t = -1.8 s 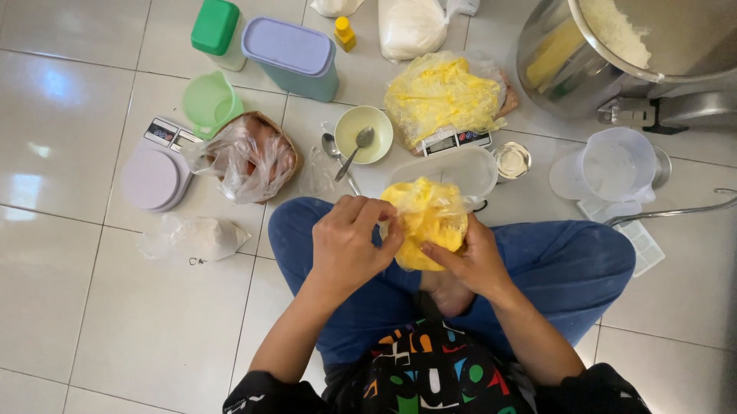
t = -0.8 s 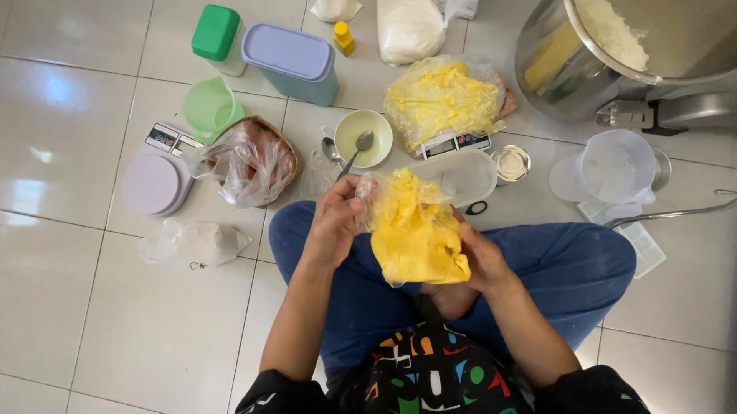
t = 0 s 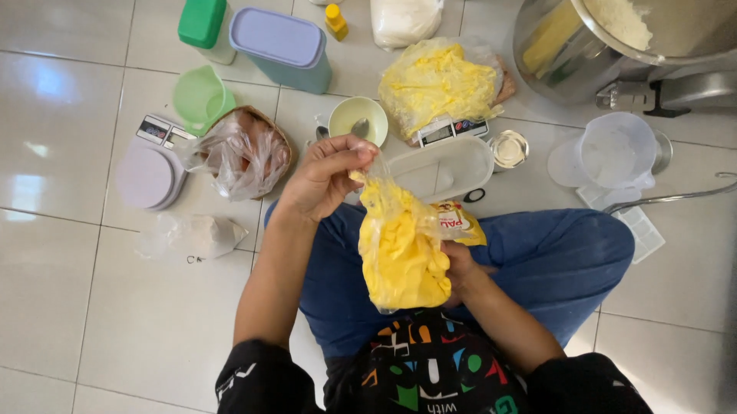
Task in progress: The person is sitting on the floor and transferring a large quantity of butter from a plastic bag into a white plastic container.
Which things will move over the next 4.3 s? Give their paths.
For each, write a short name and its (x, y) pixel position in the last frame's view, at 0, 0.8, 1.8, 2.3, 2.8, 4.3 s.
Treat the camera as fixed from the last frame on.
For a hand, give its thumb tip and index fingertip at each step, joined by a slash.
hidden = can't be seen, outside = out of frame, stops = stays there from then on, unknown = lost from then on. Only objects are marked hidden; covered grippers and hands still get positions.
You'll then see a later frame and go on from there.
clear plastic bag of yellow butter: (402, 245) (411, 231) (419, 223) (428, 218) (416, 230) (374, 165)
left hand: (365, 152)/(369, 150) (372, 247)/(383, 206) (381, 230)/(406, 209) (383, 214)/(423, 203) (374, 219)/(411, 213) (329, 165)/(371, 136)
right hand: (443, 248)/(419, 244) (439, 231)/(437, 212) (433, 214)/(433, 189) (440, 220)/(425, 173) (463, 163)/(461, 165) (466, 151)/(466, 146)

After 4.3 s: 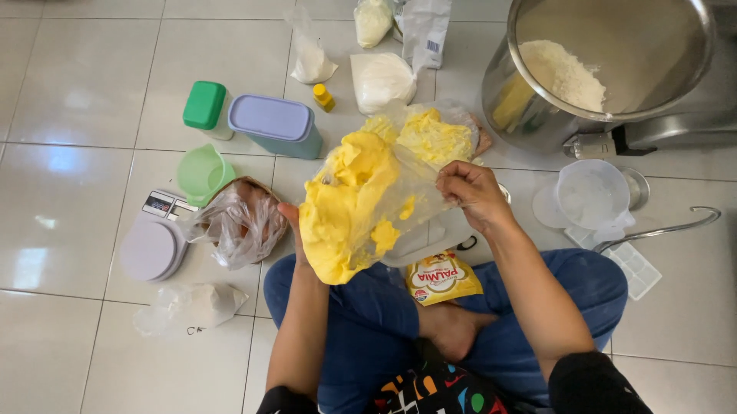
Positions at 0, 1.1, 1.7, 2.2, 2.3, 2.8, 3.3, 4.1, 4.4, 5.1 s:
clear plastic bag of yellow butter: (355, 205) (390, 110) (395, 120) (396, 119) (396, 119) (397, 119) (389, 114) (384, 141) (372, 152) (373, 149)
left hand: (311, 209)/(351, 179) (341, 112)/(386, 107) (346, 117)/(390, 116) (345, 116)/(391, 115) (345, 115)/(391, 114) (341, 110)/(387, 108) (340, 111)/(385, 109) (339, 135)/(367, 138) (340, 140)/(354, 139) (369, 150)/(390, 125)
right hand: (441, 186)/(440, 182) (415, 138)/(421, 125) (425, 147)/(425, 144) (413, 142)/(418, 135) (419, 148)/(422, 144) (416, 142)/(420, 139) (405, 169)/(410, 148) (431, 123)/(428, 74) (420, 121)/(419, 120) (413, 112)/(416, 111)

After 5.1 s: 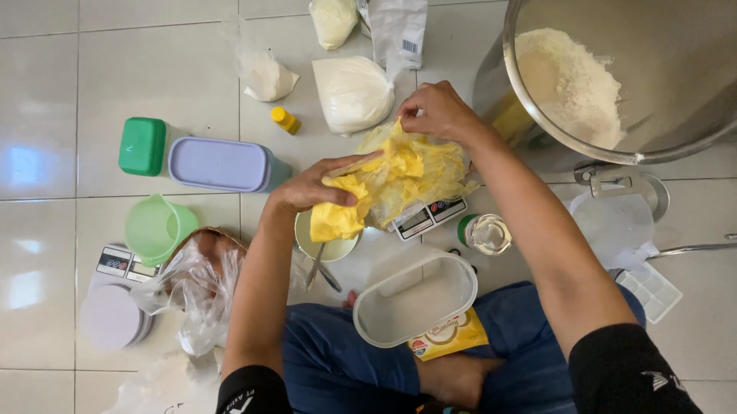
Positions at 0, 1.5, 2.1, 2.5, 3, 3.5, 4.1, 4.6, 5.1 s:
clear plastic bag of yellow butter: (359, 187) (366, 182) (295, 171) (293, 174) (300, 174) (304, 173) (320, 159) (339, 177) (358, 188)
left hand: (354, 206)/(377, 161) (361, 201)/(379, 158) (255, 166)/(280, 141) (249, 173)/(272, 143) (257, 174)/(278, 143) (266, 174)/(288, 143) (269, 163)/(280, 152) (298, 167)/(324, 149) (325, 176)/(353, 157)
right hand: (404, 128)/(408, 126) (421, 120)/(415, 115) (425, 152)/(424, 128) (422, 179)/(428, 138) (415, 187)/(420, 139) (415, 176)/(416, 143) (415, 159)/(389, 182) (391, 169)/(388, 134) (383, 172)/(396, 155)

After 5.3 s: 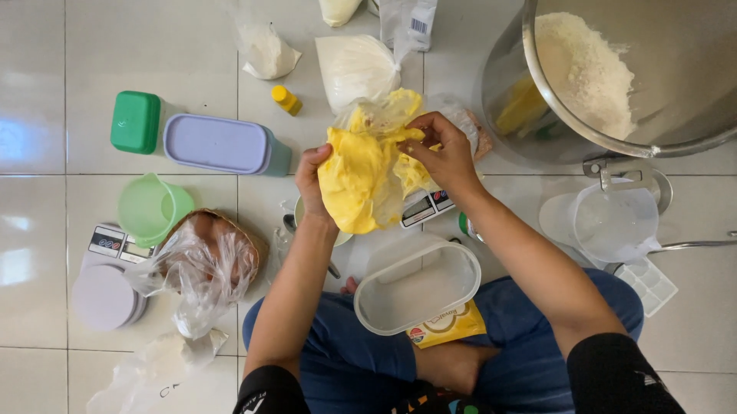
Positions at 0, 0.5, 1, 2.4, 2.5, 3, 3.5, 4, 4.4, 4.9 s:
clear plastic bag of yellow butter: (363, 167) (330, 151) (341, 148) (380, 108) (385, 117) (397, 140) (401, 146) (383, 140) (390, 144) (390, 146)
left hand: (323, 155)/(352, 138) (285, 148)/(315, 134) (321, 163)/(333, 139) (410, 136)/(343, 88) (409, 147)/(348, 98) (416, 174)/(380, 134) (409, 170)/(388, 142) (397, 164)/(374, 134) (402, 169)/(382, 141) (391, 167)/(385, 145)
right hand: (400, 144)/(409, 130) (429, 154)/(428, 129) (432, 152)/(424, 134) (417, 164)/(423, 135) (420, 164)/(426, 141) (420, 179)/(424, 168) (410, 161)/(418, 163) (431, 152)/(454, 136) (402, 169)/(413, 111) (399, 160)/(400, 125)

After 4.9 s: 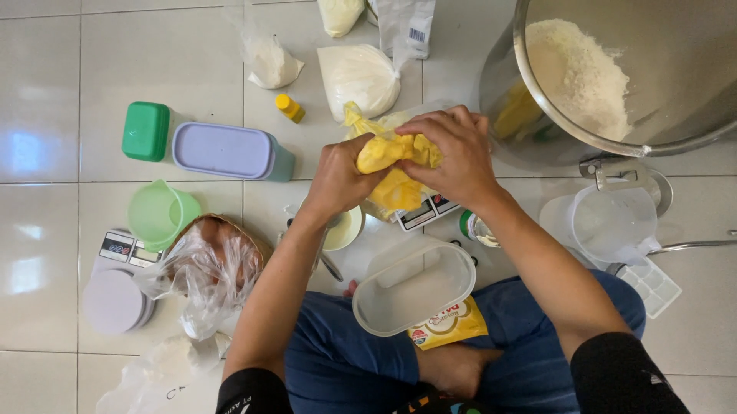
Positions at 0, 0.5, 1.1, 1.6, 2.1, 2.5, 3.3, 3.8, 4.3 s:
clear plastic bag of yellow butter: (389, 149) (380, 146) (362, 144) (358, 144) (356, 140) (347, 149) (355, 136) (355, 130) (347, 124)
left hand: (390, 170)/(384, 149) (385, 154)/(378, 147) (359, 144)/(355, 138) (358, 145)/(353, 143) (370, 153)/(348, 108) (352, 151)/(325, 110) (368, 171)/(336, 118) (380, 150)/(331, 101) (356, 123)/(311, 105)
right hand: (398, 163)/(398, 130) (389, 168)/(393, 111) (420, 145)/(425, 111) (401, 167)/(402, 112) (377, 151)/(374, 121) (416, 134)/(419, 97) (377, 163)/(382, 127) (377, 160)/(380, 136) (386, 167)/(395, 146)

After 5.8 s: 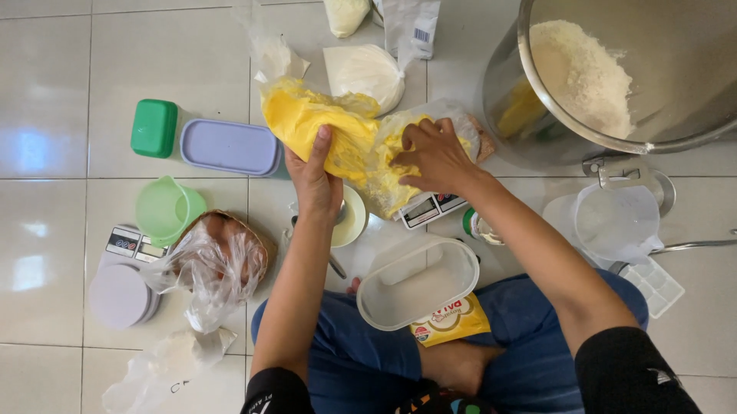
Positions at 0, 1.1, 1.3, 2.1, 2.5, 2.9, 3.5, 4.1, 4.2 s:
clear plastic bag of yellow butter: (322, 129) (320, 128) (330, 126) (393, 244) (378, 304) (331, 326) (377, 331) (380, 336) (375, 339)
left hand: (324, 128)/(308, 122) (310, 130)/(315, 122) (310, 134)/(324, 117) (378, 251)/(368, 222) (420, 313)/(344, 275) (324, 359)/(318, 320) (369, 340)/(322, 307) (409, 387)/(339, 298) (416, 392)/(339, 297)
right hand: (403, 181)/(402, 163) (454, 121)/(458, 99) (511, 119)/(477, 112) (621, 270)/(545, 197) outside/(475, 300) (444, 386)/(397, 384) (524, 412)/(476, 318) outside/(415, 344) outside/(450, 355)

